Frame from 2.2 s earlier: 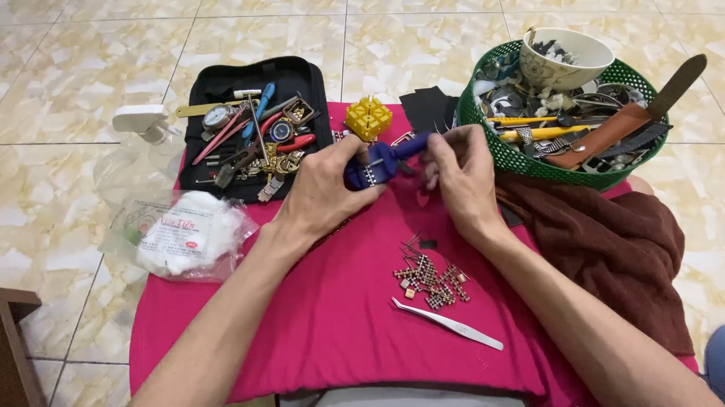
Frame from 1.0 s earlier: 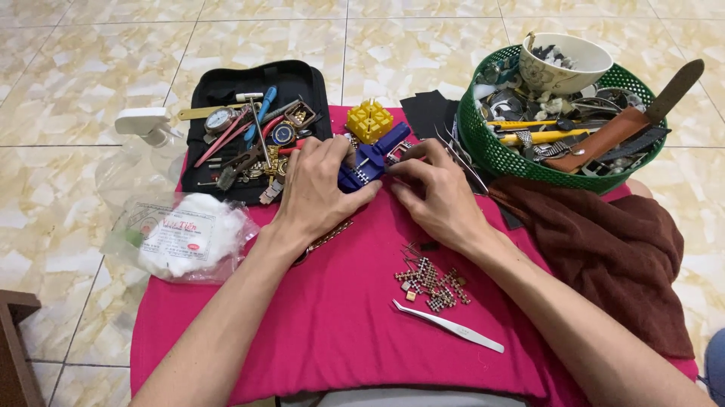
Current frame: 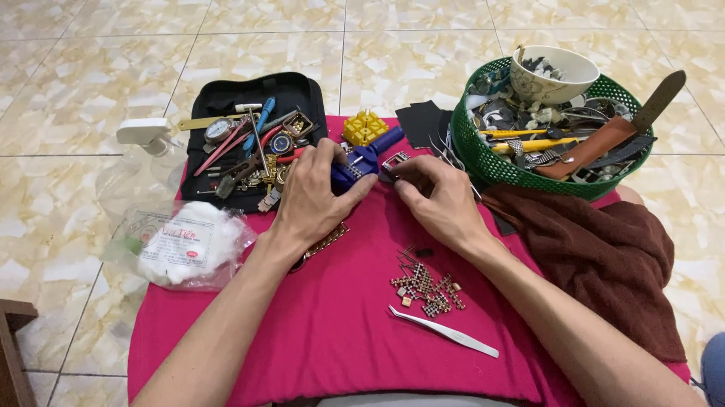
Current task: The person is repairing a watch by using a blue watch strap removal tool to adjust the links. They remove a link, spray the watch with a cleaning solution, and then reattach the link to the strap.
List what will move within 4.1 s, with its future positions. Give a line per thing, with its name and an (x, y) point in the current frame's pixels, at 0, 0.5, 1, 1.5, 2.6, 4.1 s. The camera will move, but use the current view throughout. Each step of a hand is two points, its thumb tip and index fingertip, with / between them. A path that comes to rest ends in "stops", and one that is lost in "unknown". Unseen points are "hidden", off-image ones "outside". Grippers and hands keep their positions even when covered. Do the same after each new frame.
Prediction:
blue watch link removal tool: (360, 162) (356, 160) (363, 167) (377, 174) (378, 177) (376, 184)
short metal watch strap segment: (355, 172) (349, 171) (356, 177) (367, 183) (373, 183) (374, 188)
left hand: (375, 182)/(341, 163) (370, 175)/(336, 162) (379, 187)/(345, 169) (379, 201)/(359, 175) (381, 201)/(371, 164) (377, 211)/(372, 175)
right hand: (398, 184)/(390, 167) (396, 188)/(385, 175) (390, 190)/(382, 181) (411, 175)/(414, 169) (396, 187)/(392, 179) (383, 207)/(375, 203)

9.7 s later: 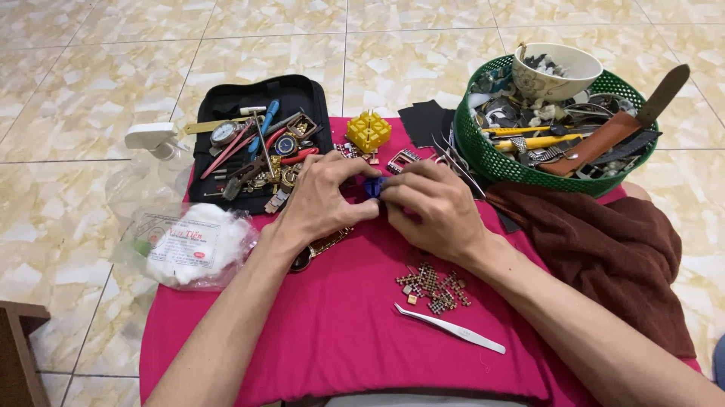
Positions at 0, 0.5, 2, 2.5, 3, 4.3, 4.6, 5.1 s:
blue watch link removal tool: (374, 187) (374, 189) (380, 173) (373, 169) stops
left hand: (383, 205)/(377, 179) (391, 217)/(370, 183) (391, 216)/(365, 190) (385, 207)/(361, 185) stops
right hand: (382, 199)/(380, 197) (388, 205)/(377, 203) (397, 190)/(385, 186) (389, 181)/(380, 175) (397, 189)/(389, 185) (398, 178)/(388, 175) stops

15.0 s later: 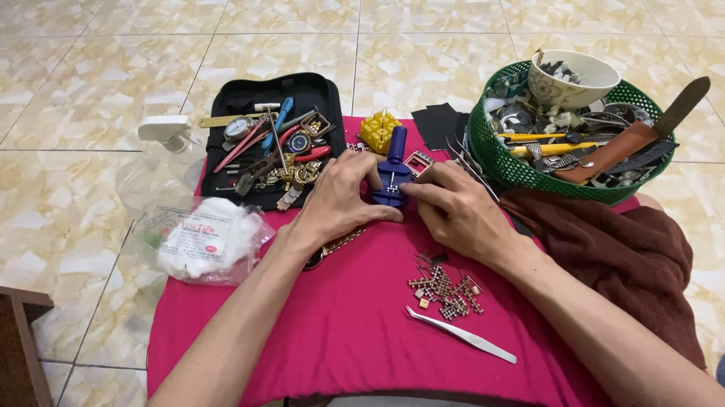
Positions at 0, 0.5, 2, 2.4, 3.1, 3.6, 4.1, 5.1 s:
right hand: (422, 196)/(404, 192) (414, 196)/(397, 191) (422, 199)/(409, 189) (414, 200)/(398, 190) (419, 201)/(405, 192) (414, 200)/(400, 192) (417, 196)/(404, 189) (407, 195)/(399, 188)

